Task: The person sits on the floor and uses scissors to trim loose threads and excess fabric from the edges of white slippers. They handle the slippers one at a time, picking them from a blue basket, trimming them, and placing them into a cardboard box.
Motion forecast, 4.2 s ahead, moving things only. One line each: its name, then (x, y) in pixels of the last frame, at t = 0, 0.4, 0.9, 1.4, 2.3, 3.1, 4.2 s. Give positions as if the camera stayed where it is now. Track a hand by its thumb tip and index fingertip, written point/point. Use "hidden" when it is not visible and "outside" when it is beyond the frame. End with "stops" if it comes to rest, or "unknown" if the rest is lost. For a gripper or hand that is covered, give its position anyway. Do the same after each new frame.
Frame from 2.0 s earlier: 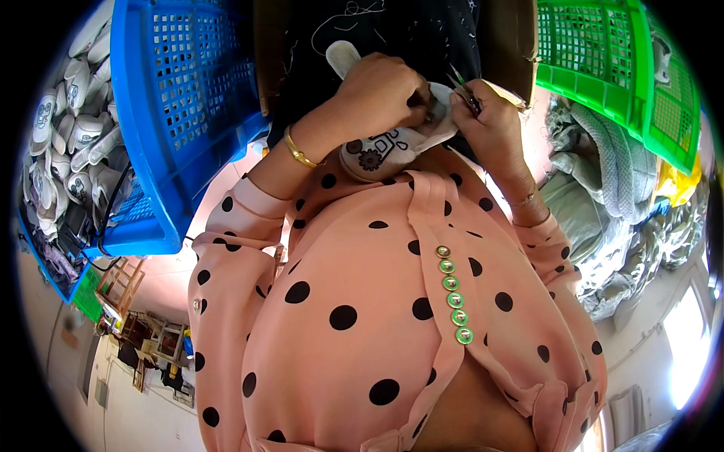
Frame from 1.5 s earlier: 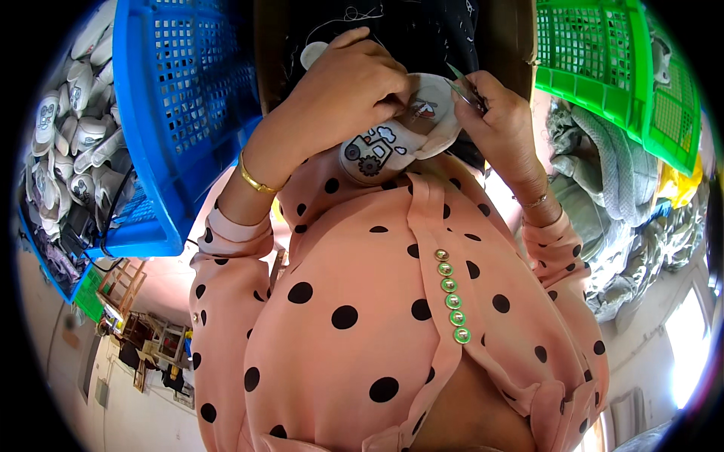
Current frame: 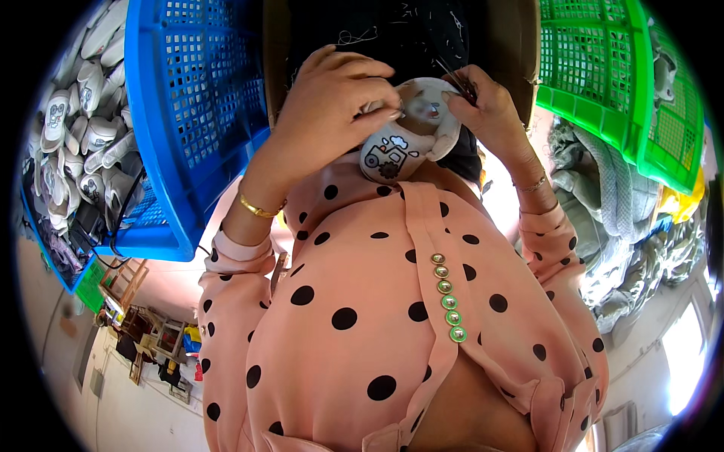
white slipper with tractor print: (411, 130) (412, 132) (422, 132) (422, 132) (427, 135) (420, 134) (413, 96)
small thread snips: (462, 84) (467, 83) (484, 73) (465, 88) (466, 78) (484, 116) (452, 102)
left hand: (387, 109)/(392, 97) (414, 96)/(421, 86) (421, 95)/(423, 90) (425, 90)/(423, 88) (433, 89)/(433, 86) (323, 39)/outside (415, 139)/(417, 131)
right hand: (448, 97)/(453, 82) (450, 88)/(455, 81) (474, 84)/(491, 74) (486, 98)/(499, 94) (496, 100)/(494, 104) (459, 124)/(466, 123) (444, 117)/(445, 100)

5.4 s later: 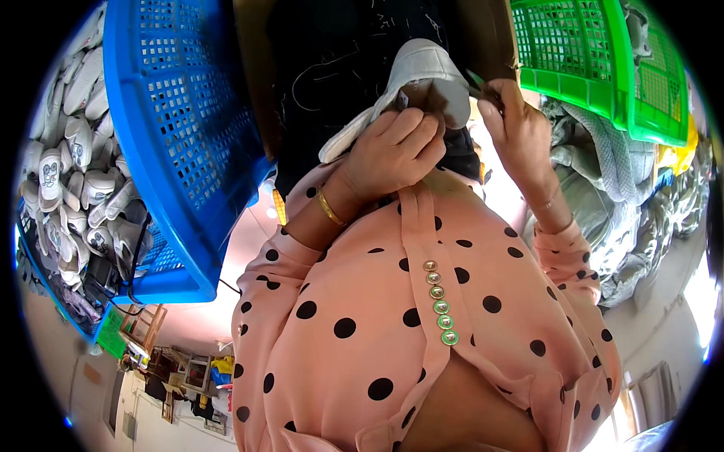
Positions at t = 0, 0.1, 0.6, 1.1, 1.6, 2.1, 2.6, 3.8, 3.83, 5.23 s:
white slipper with tractor print: (421, 81) (424, 79) (425, 86) (425, 82) (400, 87) (411, 85) (425, 53) hidden hidden hidden
small thread snips: (486, 93) (480, 112) (451, 115) (441, 112) (460, 109) (471, 104) (493, 84) hidden hidden hidden
left hand: (426, 142)/(433, 136) (429, 143)/(437, 137) (430, 149)/(439, 147) (430, 147)/(437, 147) (407, 142)/(412, 132) (252, 59)/(235, 90) (381, 101)/(372, 46) (149, 143)/(155, 129) (148, 142)/(155, 128) outside
right hand: (472, 104)/(489, 96) (468, 121)/(493, 114) (469, 127)/(481, 123) (475, 125)/(472, 122) (434, 123)/(458, 110) (445, 103)/(445, 104) (468, 88)/(470, 82) (517, 46)/(492, 59) (518, 45)/(492, 57) (427, 118)/(436, 129)

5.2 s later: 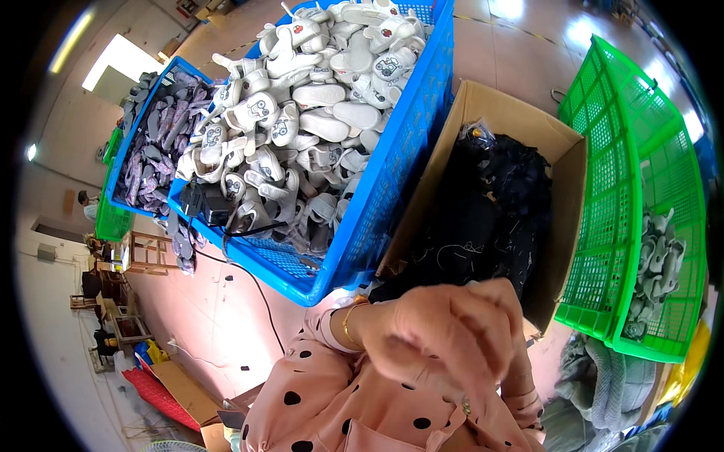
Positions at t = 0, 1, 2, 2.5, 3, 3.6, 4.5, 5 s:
small thread snips: hidden (501, 312) (499, 296) (506, 319) (516, 313) stops
left hand: (466, 389)/(461, 411) (475, 302)/(483, 294) (494, 278)/(492, 278) (468, 279)/(477, 276) (472, 302)/(482, 285) (479, 324)/(502, 312) (488, 289)/(493, 287) (482, 306)/(482, 301)
right hand: (487, 303)/(488, 312) (486, 313)/(475, 320) (491, 303)/(506, 309) (486, 324)/(481, 322) (499, 315)/(494, 313) (493, 320)/(506, 298) (493, 312)/(499, 306) (493, 310)/(498, 305)

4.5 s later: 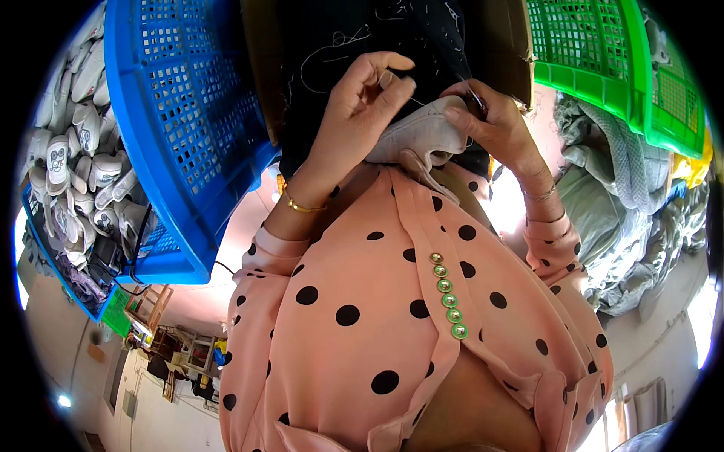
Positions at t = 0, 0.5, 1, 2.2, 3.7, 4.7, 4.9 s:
small thread snips: (476, 102) (473, 103) (471, 98) (463, 94) (442, 95) (433, 145) (431, 143)
white slipper with red emblem: (423, 136) (427, 134) (434, 131) (442, 126) (413, 137) stops
left hand: (410, 88)/(417, 80) (419, 115)/(415, 107) (410, 126)/(409, 118) (431, 107)/(413, 112) (365, 92)/(375, 61) (397, 149)/(395, 146) (399, 149)/(395, 146)
right hand: (442, 114)/(448, 98) (441, 112)/(445, 98) (454, 109)/(451, 88) (442, 102)/(455, 92) (438, 106)/(468, 102) (433, 157)/(467, 139) (432, 154)/(468, 139)

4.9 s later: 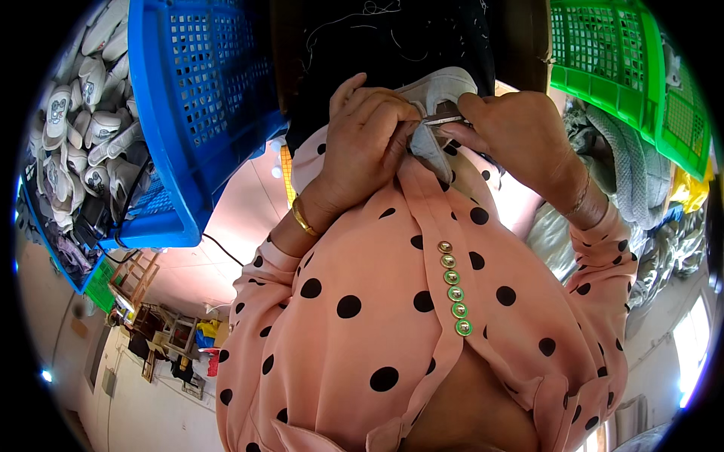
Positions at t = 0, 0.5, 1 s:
small thread snips: (448, 120) (456, 133) (460, 134)
left hand: (416, 121)/(413, 117) (395, 142)/(404, 112) (409, 147)/(421, 137)
right hand: (449, 131)/(485, 121) (434, 156)/(456, 143) (435, 159)/(437, 153)

